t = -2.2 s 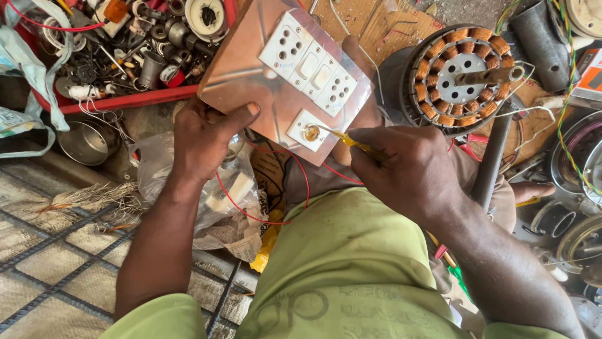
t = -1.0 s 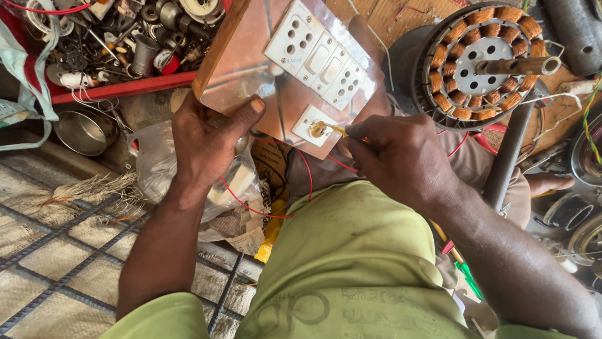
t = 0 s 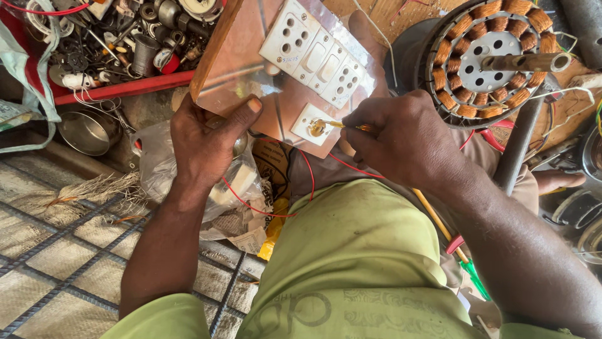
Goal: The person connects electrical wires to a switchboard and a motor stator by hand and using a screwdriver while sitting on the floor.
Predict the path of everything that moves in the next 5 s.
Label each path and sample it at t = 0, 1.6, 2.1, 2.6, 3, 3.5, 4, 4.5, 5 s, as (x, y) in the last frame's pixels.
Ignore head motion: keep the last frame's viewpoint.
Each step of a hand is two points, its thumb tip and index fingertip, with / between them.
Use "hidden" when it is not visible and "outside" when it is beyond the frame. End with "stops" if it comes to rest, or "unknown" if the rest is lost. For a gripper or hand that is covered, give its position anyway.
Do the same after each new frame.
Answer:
wooden switchboard with white sockets: (285, 68) hidden hidden hidden (135, 45) (141, 38) (145, 40) stops
small yellow screwdriver: (348, 126) (390, 175) (561, 186) (535, 239) (426, 240) hidden hidden hidden hidden
clear light bulb: (238, 144) hidden hidden hidden (152, 117) (161, 123) (88, 61) (105, 14) (124, 31)
red test leads with orange plug: (312, 181) (312, 181) (312, 181) (312, 181) (312, 181) (312, 181) (312, 181) (343, 144) (341, 144)
right hand: (349, 133)/(353, 128) (376, 172)/(367, 158) (550, 201)/(570, 171) (531, 247)/(541, 233) (426, 252)/(430, 237) (494, 133)/(496, 123) (474, 100)/(475, 102) (493, 107)/(495, 101) (503, 114)/(505, 108)

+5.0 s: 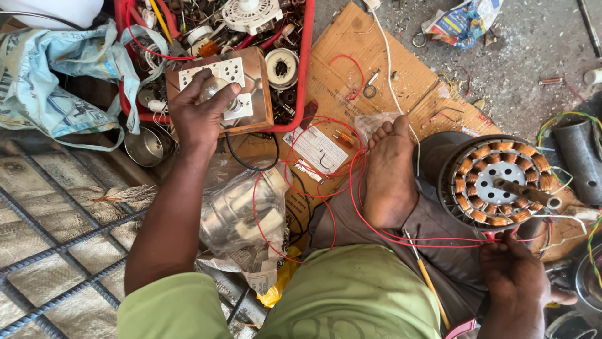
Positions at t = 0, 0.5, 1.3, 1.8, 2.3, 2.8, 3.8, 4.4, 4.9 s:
red test leads with orange plug: (367, 224) (369, 228) (373, 236) (404, 263) (358, 244) (364, 256) (364, 232) (359, 231) (346, 217)
left hand: (233, 87)/(214, 69) (231, 91)/(222, 107) (238, 94)/(215, 75) (394, 233)/(397, 228) (454, 258)/(461, 253) (472, 265)/(479, 265) (363, 140)/(346, 147) (182, 140)/(171, 137) (178, 71)/(162, 79)
right hand: (510, 231)/(512, 226) (526, 247)/(528, 243) (530, 257)/(533, 255) (497, 282)/(490, 275) (439, 284)/(436, 275) (467, 278)/(459, 263) (511, 293)/(515, 289) (558, 291)/(557, 285) (571, 272)/(560, 265)

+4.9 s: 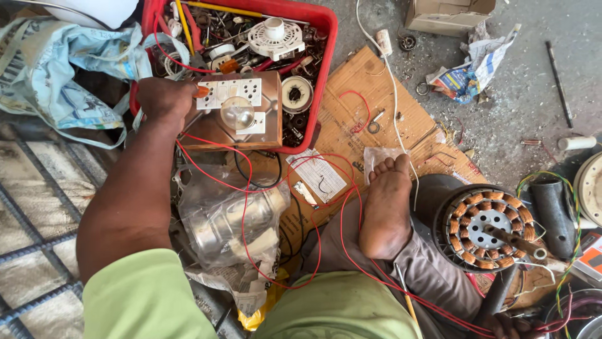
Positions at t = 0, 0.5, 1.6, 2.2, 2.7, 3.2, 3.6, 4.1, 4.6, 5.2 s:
red test leads with orange plug: (346, 250) (345, 253) (353, 275) (339, 264) (335, 261) (335, 257) (331, 250) (329, 250) (325, 246) (324, 245)
left hand: (196, 84)/(179, 89) (201, 79)/(190, 82) (455, 320)/(460, 317) (413, 300)/(415, 297) (412, 302)/(413, 299) (410, 266)/(410, 261) (408, 265)/(409, 261) (408, 262)/(408, 259) (408, 261)/(408, 258) (401, 280)/(402, 278)
right hand: (545, 326)/(535, 318) (540, 331)/(537, 327) outside outside outside outside outside (427, 313)/(428, 308) (431, 307)/(431, 300) (430, 307)/(429, 300)

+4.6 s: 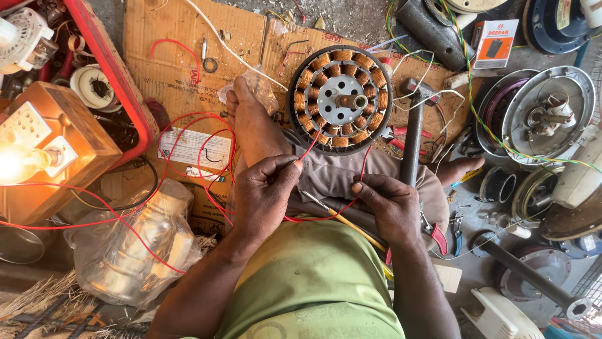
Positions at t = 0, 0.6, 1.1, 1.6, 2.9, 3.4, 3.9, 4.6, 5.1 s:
red test leads with orange plug: (218, 207) (218, 206) (216, 205) (217, 205) (217, 206) (217, 206) (230, 221) (204, 206) (203, 193)
left hand: (298, 166)/(301, 162) (304, 188)/(307, 184) (301, 185)/(303, 178) (297, 168)/(299, 164) (299, 169)/(303, 166) (318, 206)/(323, 201) (95, 172)/(79, 164) (21, 72)/outside unknown
right hand: (359, 188)/(358, 181) (358, 188)/(357, 181) (358, 188)/(358, 181) (358, 188)/(358, 181) (340, 208)/(339, 201) (358, 211)/(352, 208) (379, 205)/(376, 199) (312, 223)/(309, 223) (343, 230)/(338, 230)

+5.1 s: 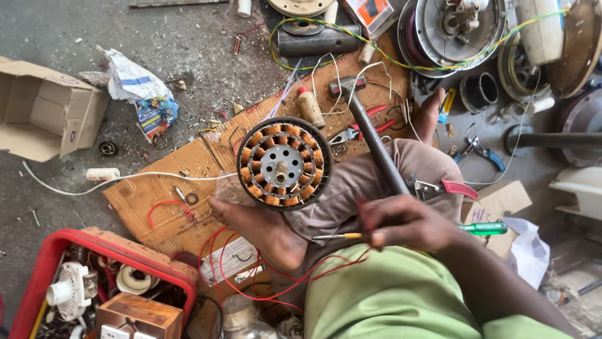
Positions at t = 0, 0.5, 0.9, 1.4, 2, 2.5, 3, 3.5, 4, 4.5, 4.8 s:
red test leads with orange plug: (259, 299) (280, 279) (290, 271) (308, 252) (307, 248) (312, 261) (308, 274) (312, 281) (237, 284) stops
long screwdriver with green handle and yellow shaft: (423, 232) (423, 232) (423, 232) (423, 232) (389, 222) (412, 223) (464, 207) outside (482, 206) (484, 219) (484, 219)
wire stripper with pinkish-red handles: (435, 190) (435, 190) (435, 190) (435, 190) (435, 190) (435, 190) (435, 190) (435, 190) (435, 190) (454, 163) (499, 151)
right hand: (380, 241)/(379, 242) (503, 106)/(501, 91) (417, 65)/(423, 58) (427, 178)/(408, 167) (389, 221)/(380, 203) (404, 225)/(397, 216) (477, 191)/(453, 186) outside (461, 168)/(458, 167) (472, 175)/(461, 148) (496, 163)/(501, 144)

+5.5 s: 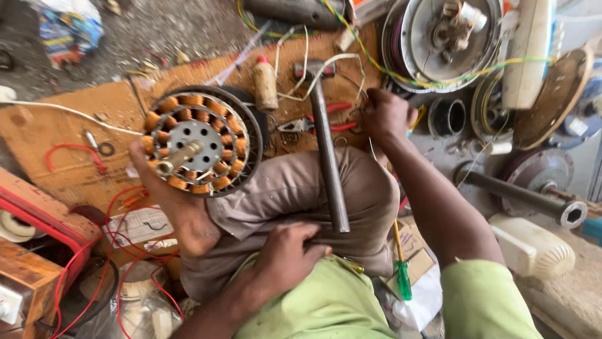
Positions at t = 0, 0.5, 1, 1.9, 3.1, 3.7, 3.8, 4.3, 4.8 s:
bunch of short multicoloured wires: hidden hidden (489, 122) (230, 239) (246, 230) (211, 249) (187, 249) (191, 203) (187, 205)
left hand: (325, 250)/(312, 239) (233, 250)/(227, 239) (213, 268)/(206, 253) (205, 233)/(217, 228) (237, 244)/(241, 235) (218, 249)/(218, 244) (205, 248)/(207, 240) (181, 219)/(189, 207) (203, 220)/(210, 209)
right hand: (367, 95)/(365, 86) (365, 90)/(372, 87) (482, 126)/(487, 123) (272, 252)/(264, 245) (265, 227)/(259, 218) (289, 195)/(287, 194) (309, 166)/(304, 174) (261, 229)/(246, 206) (252, 201)/(240, 197)

